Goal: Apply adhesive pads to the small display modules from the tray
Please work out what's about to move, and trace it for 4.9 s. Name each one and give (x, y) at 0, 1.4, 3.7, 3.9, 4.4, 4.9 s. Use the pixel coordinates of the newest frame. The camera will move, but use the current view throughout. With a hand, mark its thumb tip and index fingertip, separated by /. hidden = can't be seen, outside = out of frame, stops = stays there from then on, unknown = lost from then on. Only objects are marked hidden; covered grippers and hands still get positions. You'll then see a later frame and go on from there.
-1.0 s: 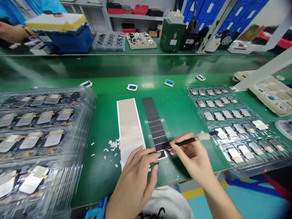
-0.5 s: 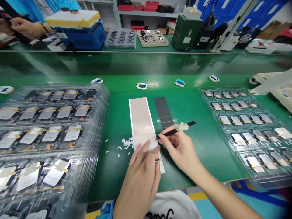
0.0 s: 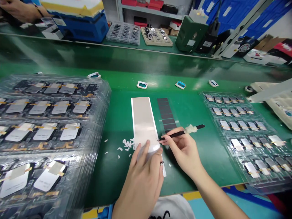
black tweezers with tape wrap: (181, 133) (210, 162) (225, 156) (234, 158) (212, 153) (209, 150)
small display module: (160, 163) (159, 160) (153, 163) (158, 165) (179, 176) (180, 174)
left hand: (158, 165)/(164, 160) (156, 154)/(158, 156) (157, 158)/(152, 159) (156, 160)/(157, 163) (181, 175)/(184, 175) (178, 173)/(183, 176)
right hand: (165, 136)/(166, 137) (185, 156)/(191, 160) (210, 152)/(206, 152) (209, 152)/(210, 151) (192, 156)/(194, 156) (190, 151)/(193, 151)

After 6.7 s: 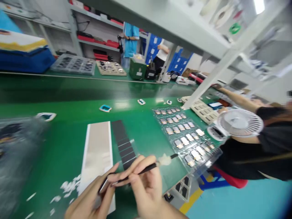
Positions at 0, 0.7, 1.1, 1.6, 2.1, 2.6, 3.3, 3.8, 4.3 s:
black tweezers with tape wrap: (147, 168) (147, 169) (145, 172) (146, 171) (146, 172) (147, 172) (147, 175) stops
small display module: hidden (107, 185) (107, 181) (108, 179) (109, 178) stops
right hand: (134, 175)/(136, 174) (129, 171)/(131, 172) (127, 173)/(129, 174) (128, 172)/(130, 173) (128, 172)/(130, 173) (128, 172)/(130, 173) (127, 174)/(129, 174) stops

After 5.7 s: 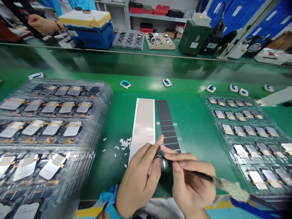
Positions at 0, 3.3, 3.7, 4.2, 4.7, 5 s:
black tweezers with tape wrap: (211, 179) (181, 190) (180, 190) (220, 163) (211, 160) (207, 158)
small display module: (157, 154) hidden (92, 90) stops
small display module: (74, 91) hidden (100, 182) (161, 182) (161, 167) (165, 165)
right hand: (176, 162)/(182, 167) (169, 171)/(167, 173) (167, 167)/(166, 167) (211, 161)/(191, 164) (188, 159)/(192, 159) (186, 160)/(189, 159)

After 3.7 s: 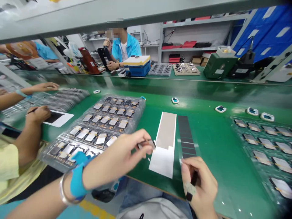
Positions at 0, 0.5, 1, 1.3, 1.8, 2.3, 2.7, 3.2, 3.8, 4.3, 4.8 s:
black tweezers with tape wrap: (193, 182) (233, 172) (229, 176) (226, 174) (226, 173) (241, 186) (232, 189) (232, 193) (232, 201) (234, 195) (234, 194)
small display module: (147, 145) (177, 175) (178, 168) (182, 169) (182, 169) (182, 167) (182, 160) (182, 160) stops
left hand: (150, 144)/(149, 148) (181, 175)/(182, 179) (182, 171)/(185, 172) (184, 170)/(187, 173) (184, 171)/(186, 173) (184, 167)/(194, 163) (183, 164)/(191, 148) (183, 163)/(190, 148) (183, 164)/(191, 148) stops
right hand: (183, 164)/(182, 162) (225, 169)/(206, 169) (205, 170)/(209, 171) (203, 171)/(206, 171) (204, 169)/(208, 170) (210, 172)/(220, 177) (199, 171)/(209, 172) (196, 173)/(208, 173) (193, 177)/(205, 175) (198, 174)/(210, 175) (199, 174)/(210, 175)

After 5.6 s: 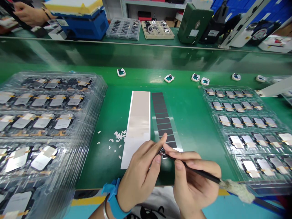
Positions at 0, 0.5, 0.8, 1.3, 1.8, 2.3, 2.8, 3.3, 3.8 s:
black tweezers with tape wrap: (214, 179) (213, 172) (214, 178) (212, 173) (212, 170) (212, 172) (213, 178) (212, 184) (213, 179)
right hand: (177, 160)/(190, 165) (179, 159)/(191, 164) (176, 161)/(189, 165) (177, 158)/(188, 164) (176, 156)/(187, 160) (177, 157)/(188, 162) (176, 159)/(188, 164) (172, 162)/(184, 167) (176, 161)/(188, 166)

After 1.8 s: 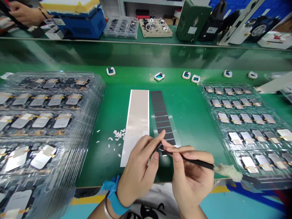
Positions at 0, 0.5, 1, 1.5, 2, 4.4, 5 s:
black tweezers with tape wrap: (209, 165) (209, 167) (210, 173) (209, 179) (210, 174) (194, 151) (198, 145)
small display module: (156, 148) (157, 148) (157, 147) (157, 147) (157, 149) hidden (67, 83)
small display module: (51, 83) (51, 83) (51, 83) (51, 83) (51, 83) (52, 111) (170, 174)
left hand: (157, 151)/(166, 131) (157, 150)/(167, 130) (157, 150)/(166, 130) (157, 151)/(166, 130) (158, 149)/(167, 131) (50, 107)/(50, 115) (171, 172)/(171, 174)
right hand: (175, 153)/(185, 157) (176, 154)/(185, 158) (174, 156)/(185, 160) (170, 158)/(182, 163) (175, 158)/(186, 162) (168, 148)/(173, 149) (179, 148)/(180, 148)

